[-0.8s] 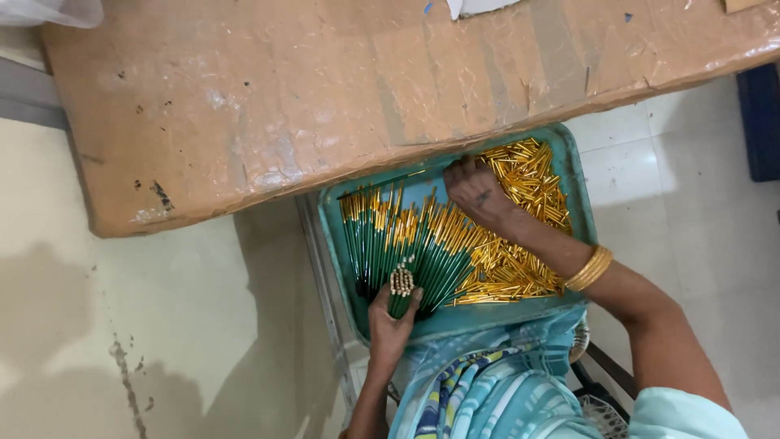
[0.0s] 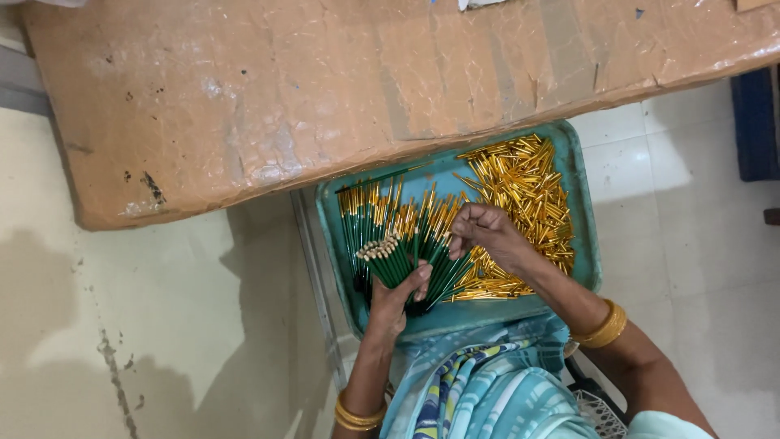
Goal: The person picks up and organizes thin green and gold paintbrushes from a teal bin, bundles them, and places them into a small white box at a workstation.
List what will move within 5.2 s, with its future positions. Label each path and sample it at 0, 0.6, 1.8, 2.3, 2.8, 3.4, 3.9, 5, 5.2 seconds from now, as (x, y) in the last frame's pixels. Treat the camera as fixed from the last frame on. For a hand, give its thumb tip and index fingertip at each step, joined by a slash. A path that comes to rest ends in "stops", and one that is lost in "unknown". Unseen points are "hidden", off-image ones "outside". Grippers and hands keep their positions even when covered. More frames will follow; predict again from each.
bundle of green paintbrush handles: (389, 262) (398, 273) (380, 273) (406, 277) (391, 279) (393, 256) (429, 281) (414, 285) (424, 289)
gold paintbrush tip: hidden hidden (454, 201) (460, 235) hidden hidden hidden hidden hidden
left hand: (426, 270)/(422, 264) (425, 272)/(420, 268) (414, 282)/(410, 270) (433, 284)/(430, 274) (409, 287)/(405, 281) (428, 269)/(428, 258) (431, 285)/(424, 263) (424, 283)/(421, 263) (418, 294)/(416, 270)
right hand: (459, 224)/(459, 232) (444, 251)/(450, 261) (453, 203)/(452, 203) (460, 232)/(459, 238) (471, 181)/(466, 169) (467, 204)/(464, 208) (454, 220)/(456, 227) (442, 228)/(443, 234) (441, 228)/(444, 233)

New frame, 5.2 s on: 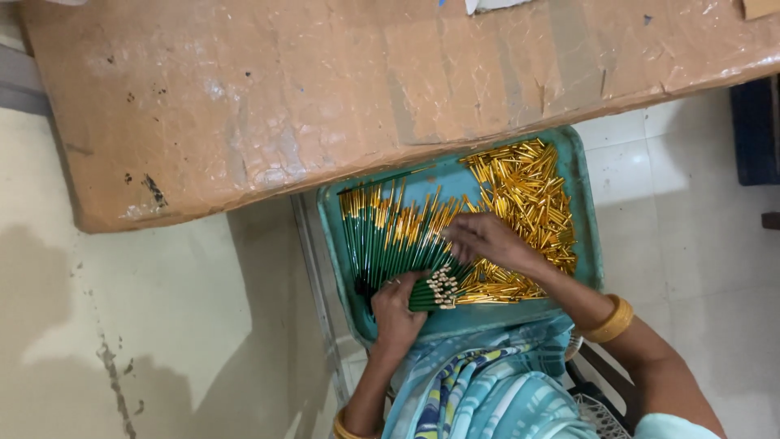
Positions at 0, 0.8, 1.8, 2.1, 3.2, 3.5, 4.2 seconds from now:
bundle of green paintbrush handles: (431, 290) (397, 260) (391, 276) (422, 255) (363, 227) (352, 222) (406, 232)
left hand: (425, 295)/(423, 271) (428, 271)/(428, 259) (422, 282)/(420, 273) (451, 269)/(450, 257) unknown
right hand: (449, 229)/(452, 234) (465, 212)/(461, 219) (487, 187)/(485, 181) (510, 221)/(502, 223) (536, 213)/(545, 200) (541, 210)/(561, 176) (530, 225)/(531, 210)

